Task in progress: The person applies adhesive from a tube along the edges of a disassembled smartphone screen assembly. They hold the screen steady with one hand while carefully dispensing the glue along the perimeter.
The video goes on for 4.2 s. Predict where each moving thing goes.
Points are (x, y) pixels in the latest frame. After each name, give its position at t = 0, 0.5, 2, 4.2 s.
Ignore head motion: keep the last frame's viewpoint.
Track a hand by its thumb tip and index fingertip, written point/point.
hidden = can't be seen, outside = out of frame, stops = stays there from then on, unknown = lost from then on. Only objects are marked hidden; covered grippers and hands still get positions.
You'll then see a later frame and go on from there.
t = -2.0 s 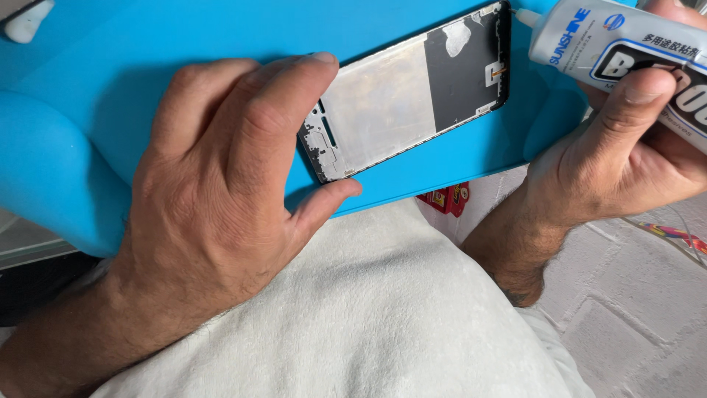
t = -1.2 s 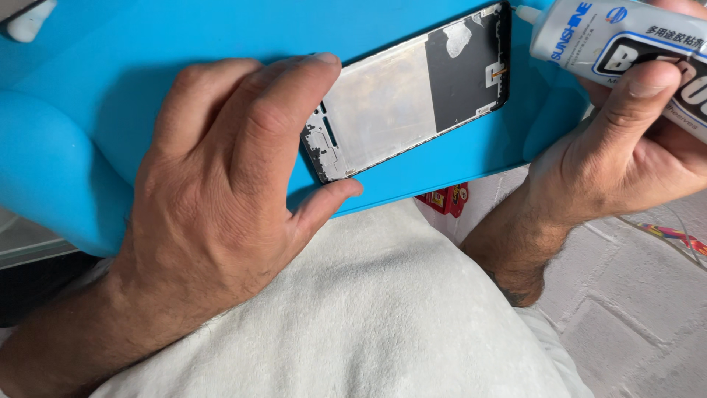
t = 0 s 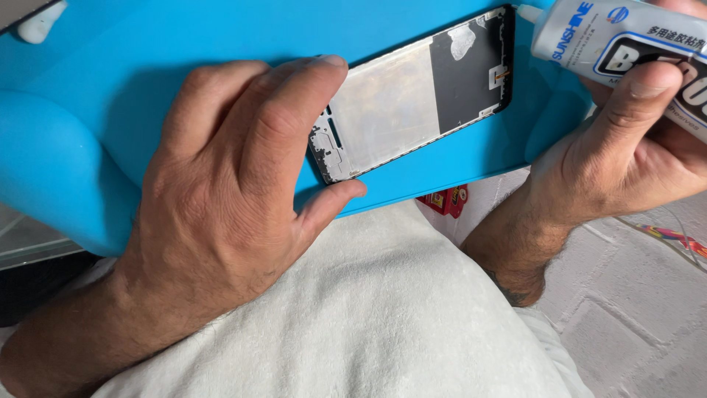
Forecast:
black and silver smartphone screen assembly: (407, 96) (406, 97) (403, 96) (402, 117)
Sunshine B-7000 glue tube: (641, 61) (635, 58) (605, 69) (631, 119)
left hand: (361, 194)/(333, 79) (366, 198)/(332, 79) (365, 201)/(330, 77) (360, 173)/(323, 44)
right hand: (667, 77)/(678, 27) (659, 79)/(674, 43) (627, 94)/(633, 34) (673, 155)/(681, 113)

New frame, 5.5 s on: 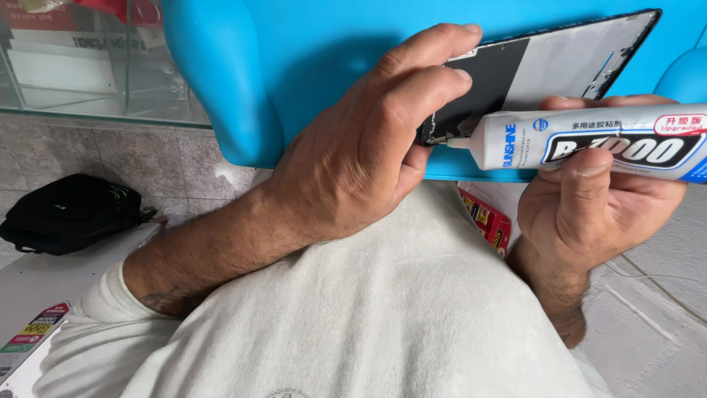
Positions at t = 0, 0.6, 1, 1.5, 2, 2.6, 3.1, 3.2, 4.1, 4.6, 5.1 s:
black and silver smartphone screen assembly: (536, 77) (519, 76) (515, 74) (521, 72) (521, 75) (518, 73) stops
Sunshine B-7000 glue tube: (602, 142) (592, 144) (588, 146) (576, 149) (569, 148) (565, 145) (567, 143) (566, 144) (600, 123) (583, 118) (584, 117)
left hand: (403, 131)/(459, 90) (404, 135)/(449, 43) (410, 132)/(434, 40) (414, 120)/(443, 37) (414, 120)/(441, 39) (411, 120)/(433, 38) (412, 114)/(411, 69) (413, 113)/(411, 83) stops
right hand: (598, 160)/(611, 123) (594, 160)/(612, 122) (582, 162)/(609, 124) (571, 166)/(602, 130) (560, 166)/(597, 131) (558, 161)/(590, 131) (562, 152)/(571, 147) (562, 152)/(575, 140) (619, 142)/(607, 122) (597, 135)/(580, 115) (596, 132)/(585, 112)

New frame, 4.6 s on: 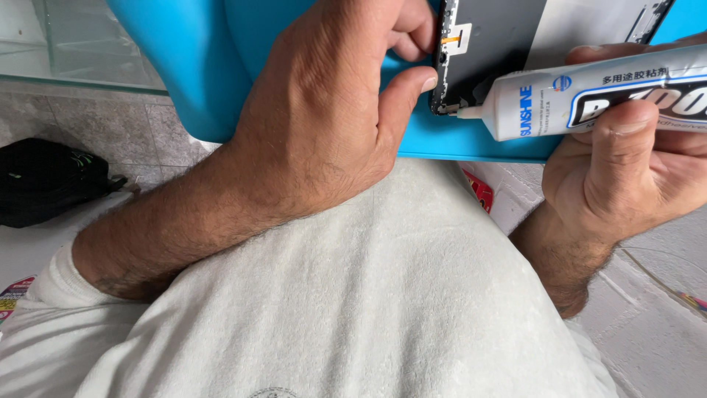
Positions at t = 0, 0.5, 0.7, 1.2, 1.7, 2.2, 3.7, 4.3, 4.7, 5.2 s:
Sunshine B-7000 glue tube: (619, 93) (619, 92) (616, 91) (618, 91) (625, 86) (629, 85) (644, 84) (652, 81) (658, 80) (671, 76)
left hand: (422, 84)/(424, 50) (422, 83)/(426, 48) (422, 84)/(426, 51) (423, 83)/(427, 48) (425, 84)/(426, 46) (426, 81)/(427, 46) (423, 81)/(421, 43) (421, 80)/(418, 45) (419, 78)/(418, 43) (415, 82)/(411, 35)
right hand: (638, 115)/(611, 89) (636, 112)/(617, 85) (636, 113)/(610, 87) (639, 106)/(615, 92) (650, 102)/(626, 73) (653, 100)/(631, 72) (673, 98)/(639, 71) (678, 97)/(622, 107) (683, 95)/(620, 123) (698, 91)/(638, 107)

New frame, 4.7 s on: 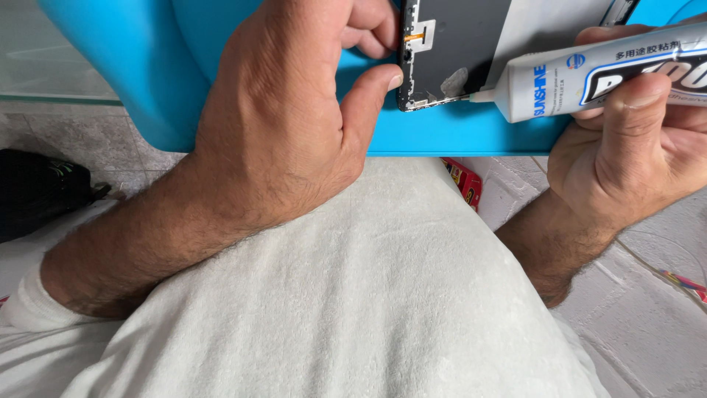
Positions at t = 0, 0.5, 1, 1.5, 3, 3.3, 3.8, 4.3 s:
black and silver smartphone screen assembly: (519, 25) (520, 23) (520, 23) (522, 23) (514, 18) stops
Sunshine B-7000 glue tube: (629, 71) (642, 67) (651, 65) (657, 65) (656, 72) (652, 68) (650, 67) (670, 58)
left hand: (393, 78)/(387, 44) (389, 83)/(380, 37) (391, 80)/(376, 32) (393, 78)/(379, 30) (363, 80)/(358, 46) (365, 81)/(357, 44) (362, 82)/(354, 50) (359, 75)/(348, 56)
right hand: (652, 86)/(595, 114) (667, 81)/(611, 97) (679, 77)/(628, 87) (687, 76)/(647, 65) (677, 89)/(649, 60) (673, 84)/(647, 58) (671, 80)/(632, 77) (694, 71)/(659, 51)

